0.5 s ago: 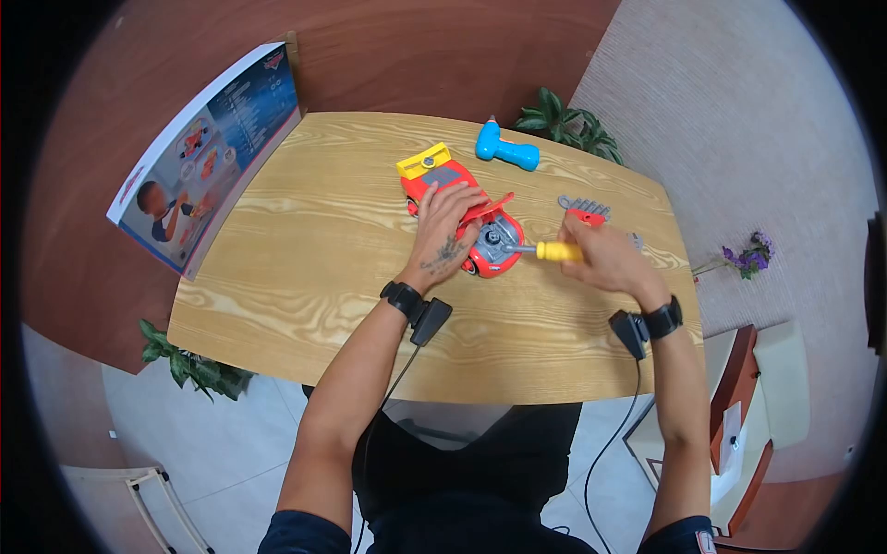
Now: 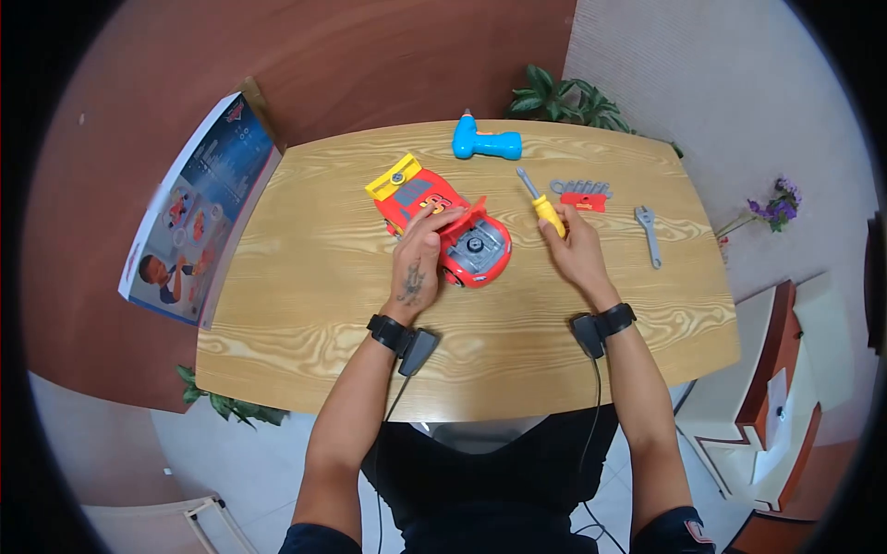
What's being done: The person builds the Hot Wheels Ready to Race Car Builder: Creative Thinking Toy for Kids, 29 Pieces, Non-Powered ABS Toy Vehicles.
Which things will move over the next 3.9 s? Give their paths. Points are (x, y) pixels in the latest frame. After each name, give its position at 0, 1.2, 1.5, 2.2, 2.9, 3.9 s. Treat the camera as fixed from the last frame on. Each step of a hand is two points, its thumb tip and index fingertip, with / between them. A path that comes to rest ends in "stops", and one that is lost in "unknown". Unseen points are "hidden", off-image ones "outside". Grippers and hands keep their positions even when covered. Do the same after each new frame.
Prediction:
red toy race car: (441, 222) (450, 224) (446, 221) (442, 221) (445, 231) (415, 255)
yellow-handled toy screwdriver: (541, 204) (572, 198) (523, 196) (504, 173) stops
left hand: (437, 229)/(456, 209) (447, 227)/(455, 225) (452, 225)/(455, 221) (436, 216)/(439, 210) (444, 246)/(439, 212) (430, 268)/(395, 216)
right hand: (544, 219)/(552, 209) (577, 216)/(586, 199) (538, 208)/(543, 189) (506, 223)/(505, 214) (512, 231)/(511, 215) (516, 232)/(509, 226)

